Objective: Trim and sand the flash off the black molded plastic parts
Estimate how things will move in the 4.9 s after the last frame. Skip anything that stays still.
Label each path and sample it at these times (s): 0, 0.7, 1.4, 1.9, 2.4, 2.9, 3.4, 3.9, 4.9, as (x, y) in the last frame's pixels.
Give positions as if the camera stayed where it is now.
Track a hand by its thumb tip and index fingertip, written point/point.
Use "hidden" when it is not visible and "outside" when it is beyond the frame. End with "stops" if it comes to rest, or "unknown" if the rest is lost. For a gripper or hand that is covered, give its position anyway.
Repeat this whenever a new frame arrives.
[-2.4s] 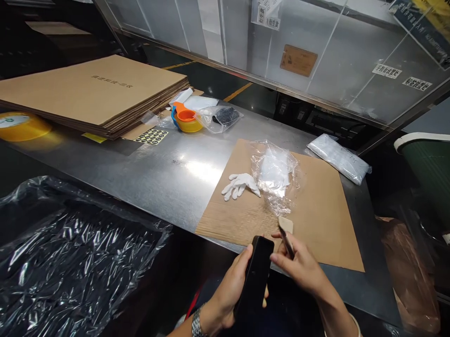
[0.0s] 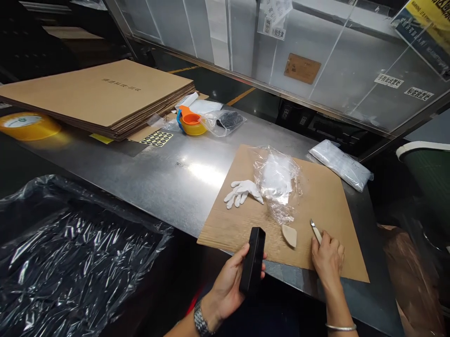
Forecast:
black molded plastic housing: (252, 261) (256, 267) (251, 257) (256, 283) stops
utility knife: (320, 240) (317, 241) (288, 278) (272, 277) (271, 280) (276, 272) (271, 280) (270, 280) (273, 259)
left hand: (251, 245)/(264, 253) (259, 251)/(269, 255) (245, 245)/(245, 230) (255, 272)/(247, 245) (257, 273)/(246, 248) (256, 270)/(246, 248) (257, 274)/(247, 252) (258, 278)/(248, 254) (263, 290)/(258, 265)
right hand: (316, 238)/(322, 233) (314, 237)/(310, 231) (282, 291)/(273, 258) (273, 284)/(264, 269) (272, 288)/(266, 268) (277, 279)/(270, 261) (273, 288)/(266, 266) (272, 288)/(265, 266) (259, 265)/(261, 267)

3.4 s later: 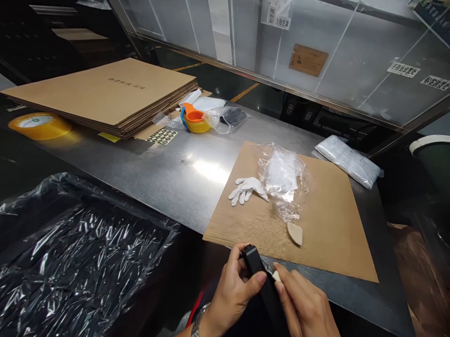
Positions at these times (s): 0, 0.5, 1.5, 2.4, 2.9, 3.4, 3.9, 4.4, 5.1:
black molded plastic housing: (263, 286) (263, 287) (262, 285) (259, 294) (259, 293) (281, 261) (293, 280) (288, 286) (288, 288)
utility knife: (278, 280) (277, 279) (280, 258) (303, 244) (319, 242) stops
left hand: (263, 272)/(253, 249) (265, 276)/(254, 252) (270, 289)/(264, 263) (259, 276)/(269, 264) (257, 257)/(278, 259) (256, 249)/(263, 251) (260, 295)/(272, 264) (259, 312)/(270, 286) (258, 320)/(262, 293)
right hand: (280, 287)/(272, 265) (279, 286)/(271, 264) (265, 263)/(268, 265) (295, 240)/(290, 244) (316, 238)/(317, 234) (288, 275)/(289, 261) (313, 280)/(305, 276) (310, 282)/(300, 278) (309, 282)/(300, 277)

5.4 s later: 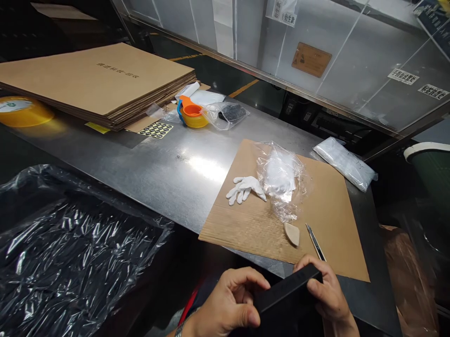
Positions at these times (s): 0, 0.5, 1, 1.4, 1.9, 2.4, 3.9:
black molded plastic housing: (288, 290) (288, 290) (286, 286) (260, 238) (260, 227) (261, 222) (261, 222)
small clear plastic bag: hidden hidden hidden hidden hidden (279, 181) (268, 194)
left hand: (258, 322)/(265, 291) (258, 322)/(265, 290) (258, 312)/(262, 285) (250, 244)/(249, 239) (256, 236)/(250, 230) (279, 214)/(280, 206) (256, 184)/(261, 178)
right hand: (308, 283)/(298, 278) (308, 282)/(297, 277) (306, 277)/(297, 274) (290, 208)/(285, 210) (277, 194)/(277, 190) (282, 187)/(282, 185) (276, 212)/(277, 210)

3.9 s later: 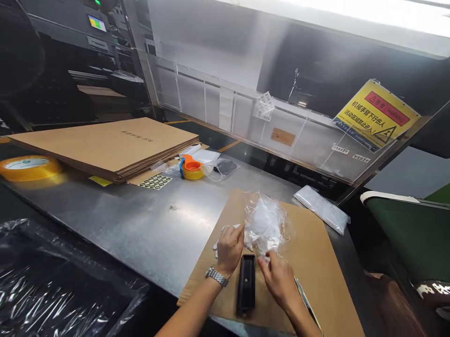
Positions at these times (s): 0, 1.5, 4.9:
black molded plastic housing: (247, 283) (247, 300) hidden
small clear plastic bag: (254, 242) (246, 278) hidden
left hand: (243, 231)/(247, 226) (240, 301)/(249, 293) unknown
right hand: (261, 260)/(262, 259) (260, 299)/(253, 295) outside

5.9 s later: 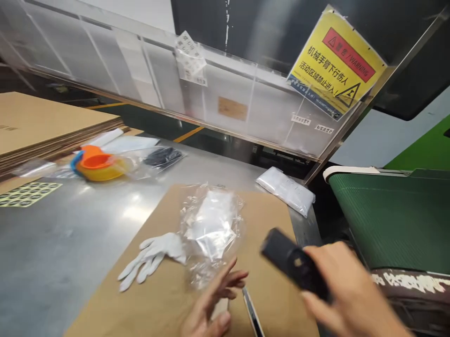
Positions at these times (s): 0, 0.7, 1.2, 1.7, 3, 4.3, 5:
black molded plastic housing: (297, 265) outside outside outside outside outside outside
utility knife: (253, 315) (253, 315) (253, 315) (253, 315) (253, 315) (253, 315) outside
beige sanding block: (220, 310) outside outside hidden outside (190, 336) (192, 334)
left hand: (222, 313)/(233, 272) outside outside outside/(133, 333) outside/(157, 330) outside outside
right hand: (305, 293)/(302, 260) outside outside unknown

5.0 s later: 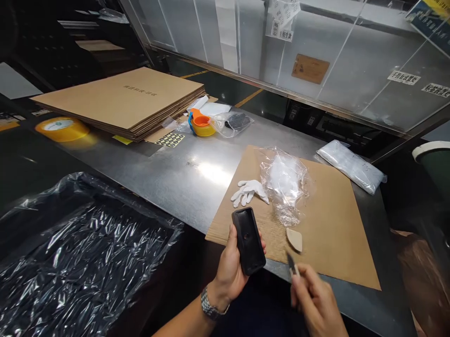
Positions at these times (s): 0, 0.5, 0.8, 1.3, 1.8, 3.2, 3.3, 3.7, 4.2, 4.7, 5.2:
black molded plastic housing: (248, 241) (243, 242) (243, 242) (242, 241) (232, 241) (241, 243) (243, 244) (241, 243) stops
utility knife: (294, 271) (273, 284) (260, 292) (258, 290) (258, 287) (267, 273) (266, 277) (251, 311) (273, 277) (271, 281) (271, 281)
left hand: (236, 225)/(258, 231) (229, 226)/(254, 230) (229, 226)/(253, 229) (227, 230)/(249, 231) (214, 232)/(236, 226) (228, 227)/(248, 231) stops

